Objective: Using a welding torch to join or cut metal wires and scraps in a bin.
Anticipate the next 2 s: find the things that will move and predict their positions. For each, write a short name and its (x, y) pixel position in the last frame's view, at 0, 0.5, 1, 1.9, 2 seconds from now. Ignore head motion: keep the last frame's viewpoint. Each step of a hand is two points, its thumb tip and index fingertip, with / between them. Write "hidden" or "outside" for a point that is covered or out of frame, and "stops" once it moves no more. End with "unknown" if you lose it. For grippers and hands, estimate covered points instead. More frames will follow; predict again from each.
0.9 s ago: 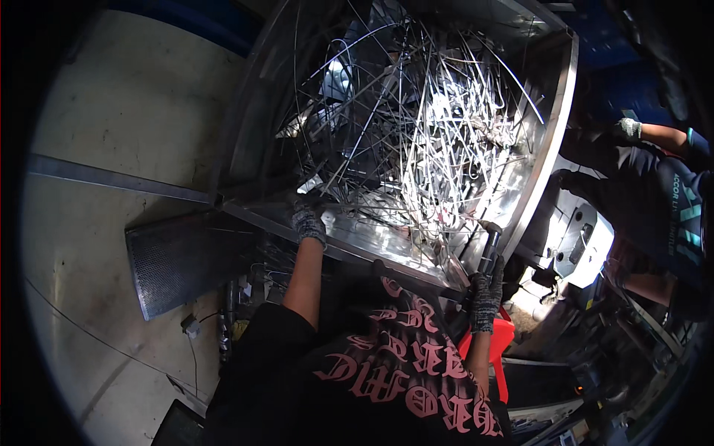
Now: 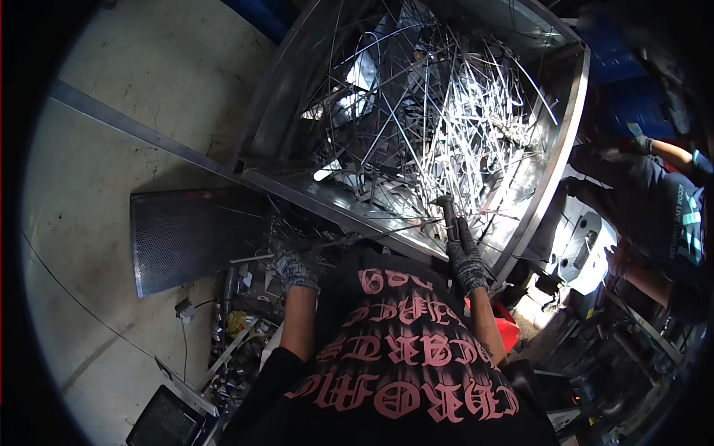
black cutting torch with hose: (450, 219) (483, 244) (481, 246) stops
long thin metal rod: (340, 242) (339, 259) (340, 270) (345, 260) (344, 261)
left hand: (306, 244)/(299, 238) (276, 264)/(278, 259) (269, 273)/(275, 262) (280, 260)/(278, 258) (280, 261)/(278, 258)
right hand: (450, 243)/(459, 221) (474, 272)/(492, 251) (478, 265)/(492, 246) (472, 260)/(487, 248) (471, 259)/(486, 246)

